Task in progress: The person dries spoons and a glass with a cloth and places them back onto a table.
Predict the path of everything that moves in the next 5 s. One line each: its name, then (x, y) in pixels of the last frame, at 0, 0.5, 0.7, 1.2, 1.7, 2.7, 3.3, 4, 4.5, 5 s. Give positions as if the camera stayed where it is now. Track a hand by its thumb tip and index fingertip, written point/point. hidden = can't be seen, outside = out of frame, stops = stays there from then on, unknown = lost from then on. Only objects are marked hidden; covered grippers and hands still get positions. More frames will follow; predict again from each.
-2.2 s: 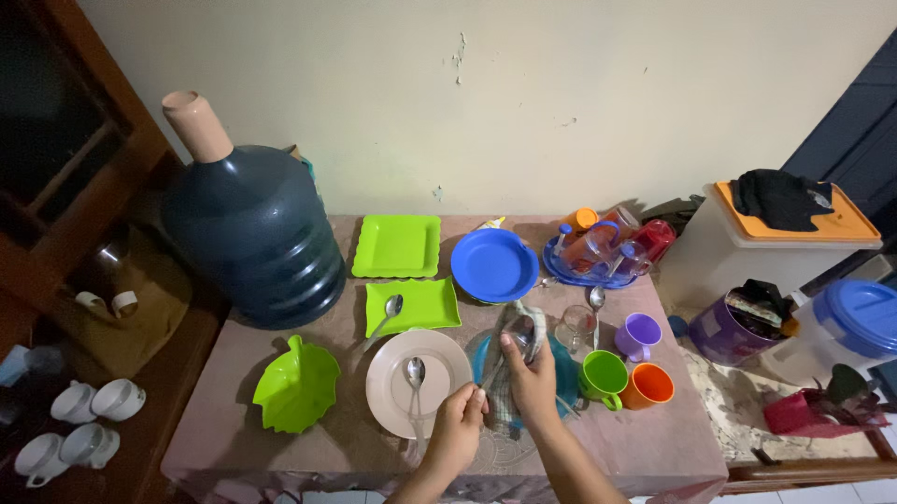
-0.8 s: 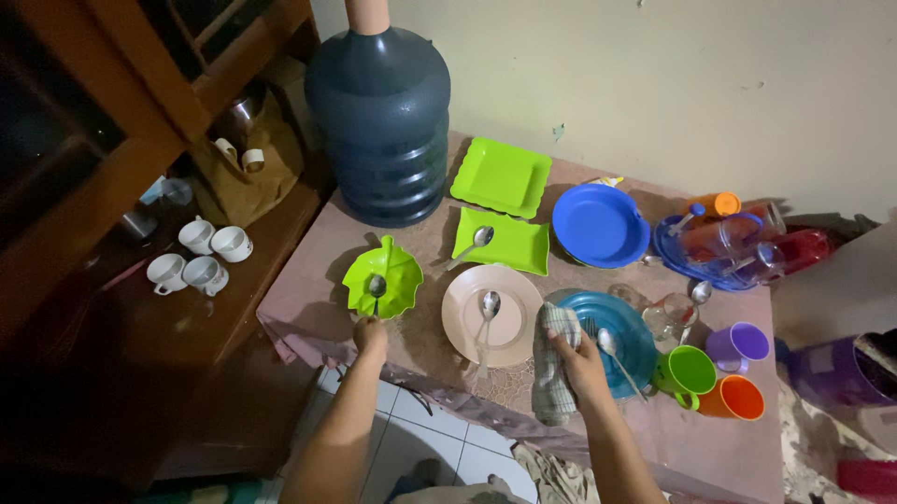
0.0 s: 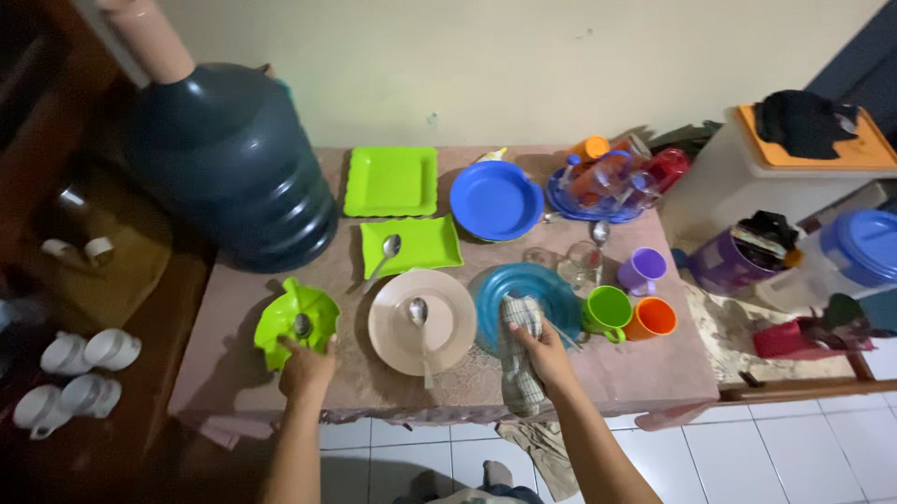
checkered cloth: (520, 356) (569, 342) (601, 303) (556, 256) (530, 258) (538, 215) (502, 312) (476, 277) (501, 255) (491, 258)
metal spoon: (600, 246) (600, 246) (600, 246) (600, 246) (594, 253) hidden hidden (462, 273) (473, 295) (472, 299)
left hand: (334, 337)/(279, 339) (505, 281)/(493, 269) (563, 253)/(553, 252) (570, 249)/(552, 243) (542, 249)/(518, 240) (548, 240)/(530, 209) (471, 295)/(476, 294) (456, 303)/(461, 311) (465, 316)/(477, 325) (462, 314)/(466, 330)
right hand: (514, 327)/(513, 316) (569, 316)/(570, 305) (601, 278)/(606, 266) (592, 223)/(592, 220) (572, 244)/(591, 246) (537, 234)/(548, 185) (500, 281)/(484, 276) (483, 312)/(475, 276) (513, 284)/(497, 259) (509, 294)/(487, 270)

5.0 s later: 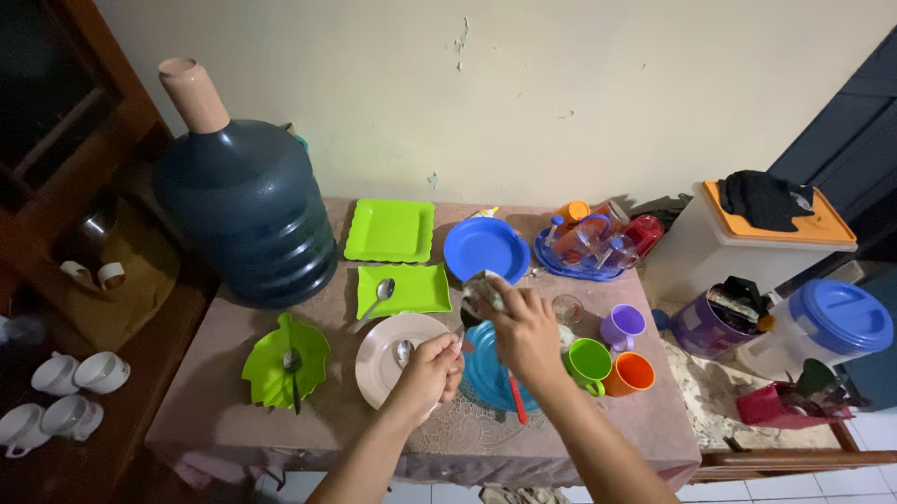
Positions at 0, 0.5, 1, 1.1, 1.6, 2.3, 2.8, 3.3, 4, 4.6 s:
checkered cloth: (484, 294) (485, 299) (492, 303) (489, 306) (516, 330) (518, 327) (535, 316) (489, 343) (489, 358) (478, 385)
metal spoon: (465, 326) (466, 329) (467, 334) (468, 334) (489, 340) (508, 341) (508, 350) (498, 333) (493, 322) (460, 337)
left hand: (456, 345)/(459, 360) (456, 348)/(467, 357) (459, 350)/(470, 360) (460, 349)/(471, 356) (471, 361)/(482, 370) (483, 370)/(481, 391) (484, 371)/(481, 394) (478, 362)/(477, 385) (489, 368)/(465, 397) (452, 295)/(451, 303)
right hand: (498, 326)/(480, 303) (502, 331)/(478, 312) (504, 335)/(485, 314) (502, 338)/(478, 319) (529, 306)/(526, 279) (521, 313)/(529, 299) (530, 313)/(552, 294) (499, 329)/(502, 313) (486, 334)/(481, 330) (457, 360)/(459, 359)

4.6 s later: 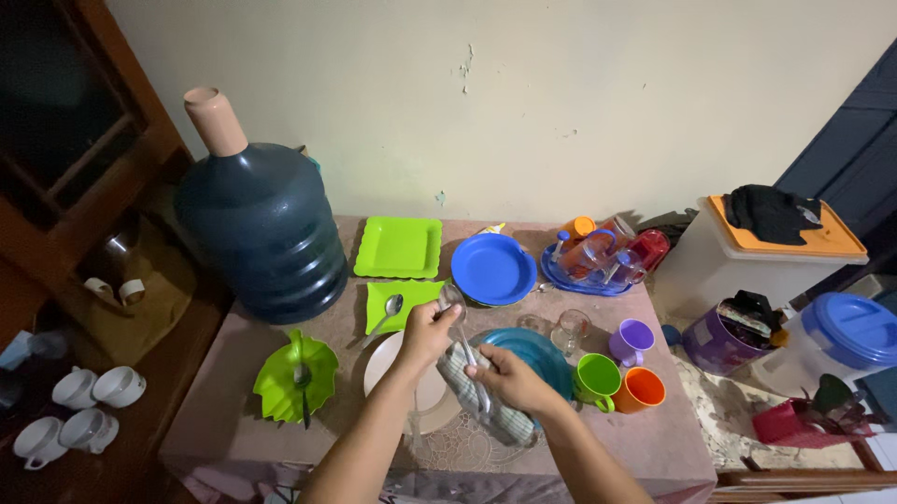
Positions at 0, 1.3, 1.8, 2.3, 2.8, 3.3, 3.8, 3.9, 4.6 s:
checkered cloth: (485, 396) (484, 410) (461, 393) (446, 435) (477, 430) (457, 362) (469, 344) (456, 353) (476, 333)
metal spoon: (467, 347) (447, 326) (449, 333) (408, 329) (425, 334) (441, 365) (445, 359) stops
left hand: (459, 308)/(458, 315) (439, 294)/(441, 304) (447, 315)/(447, 325) (398, 295)/(404, 306) (405, 318)/(405, 319) (434, 358)/(452, 353) (432, 355)/(453, 345) (426, 355)/(446, 345) (424, 351)/(448, 342)
right hand: (465, 371)/(466, 371) (466, 386)/(473, 379) (452, 363)/(455, 359) (435, 405)/(440, 398) (475, 391)/(476, 381) (466, 395)/(454, 373) (472, 375)/(462, 348) (468, 387)/(451, 359) (482, 361)/(472, 339)

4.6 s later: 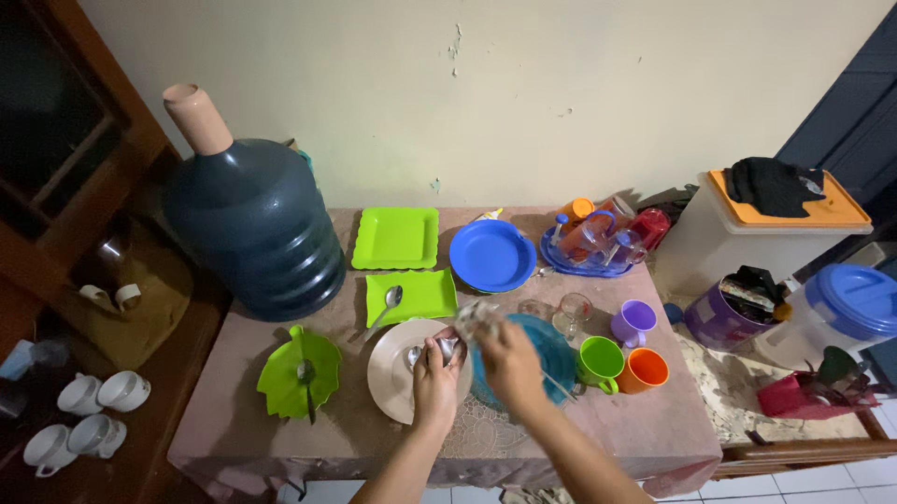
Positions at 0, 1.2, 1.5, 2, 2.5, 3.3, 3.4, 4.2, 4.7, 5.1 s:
checkered cloth: (478, 319) (519, 317) (495, 299) (499, 303) (510, 291) (531, 307) (521, 319) (536, 310) (540, 332) (519, 321)
metal spoon: (451, 343) (474, 298) (477, 326) (478, 335) (482, 334) (502, 339) stops
left hand: (427, 339)/(450, 329) (467, 337)/(479, 342) (474, 346)/(484, 356) (472, 355)/(478, 365) (474, 357)/(480, 368) (484, 366)/(495, 382) (487, 365)/(498, 381) (491, 364)/(501, 380) (488, 364)/(494, 381) (493, 358)/(502, 376)
right hand: (485, 347)/(474, 326) (518, 313)/(515, 293) (510, 331)/(492, 310) (511, 322)/(498, 307) (520, 318)/(508, 299) (539, 299)/(539, 285) (523, 311)/(525, 293) (534, 305)/(538, 295) (527, 316)/(526, 302) (517, 308)/(523, 300)

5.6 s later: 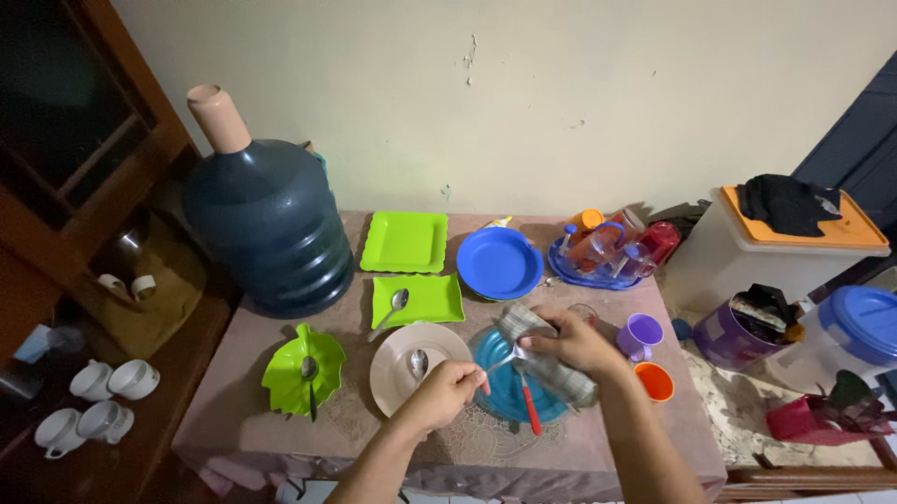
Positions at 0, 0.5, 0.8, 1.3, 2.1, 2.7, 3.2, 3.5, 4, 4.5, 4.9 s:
checkered cloth: (547, 356) (524, 327) (525, 360) (524, 323) (542, 352) (481, 333) (506, 284) (488, 304) (509, 329) (475, 324) (481, 317)
metal spoon: (507, 358) (511, 342) (508, 337) (500, 344) (493, 360) (489, 308) (487, 332) (468, 310) (494, 323) (475, 308) (479, 303)
left hand: (483, 374)/(484, 394) (498, 363)/(501, 386) (484, 363)/(485, 384) (481, 361)/(492, 388) (476, 370)/(461, 390) (468, 349)/(470, 341) (477, 351)/(474, 352) (473, 347)/(473, 344) (479, 349)/(474, 360) (464, 352)/(469, 348) (467, 343)/(471, 344)
right hand: (524, 347)/(519, 332) (527, 312)/(525, 308) (508, 333)/(508, 326) (519, 306)/(524, 298) (533, 347)/(529, 329) (496, 360)/(477, 344) (520, 318)/(501, 302) (498, 335)/(490, 311) (505, 319)/(515, 295) (504, 349)/(480, 320) (510, 340)/(486, 314)

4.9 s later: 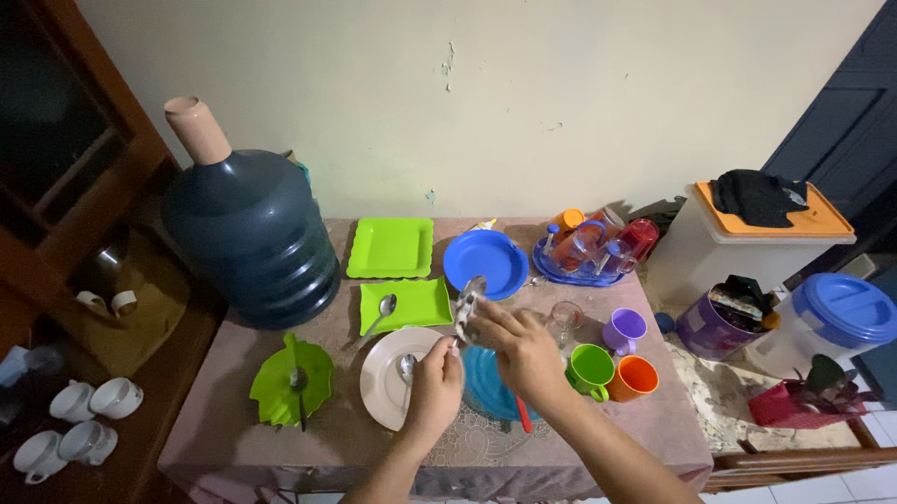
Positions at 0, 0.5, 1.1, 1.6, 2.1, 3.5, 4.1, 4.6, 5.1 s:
checkered cloth: (469, 322) (471, 325) (475, 329) (510, 353) (459, 324) (488, 296) (535, 313) (518, 323) (524, 313)
metal spoon: (467, 308) (467, 316) (459, 311) (512, 337) (476, 366) (485, 342) (506, 329) (494, 333) (497, 328)
left hand: (457, 349)/(460, 350) (456, 355)/(463, 351) (451, 347)/(459, 353) (481, 355)/(478, 370) (477, 351)/(486, 357) (477, 357)/(492, 363) (506, 393)/(506, 357) (486, 391)/(506, 363) (494, 377)/(488, 365)
right hand: (499, 343)/(474, 319) (499, 346)/(471, 325) (495, 351)/(478, 326) (503, 344)/(510, 321) (482, 349)/(470, 311) (516, 325)/(508, 294) (527, 306)/(536, 294) (497, 333)/(508, 313) (504, 329)/(526, 302)

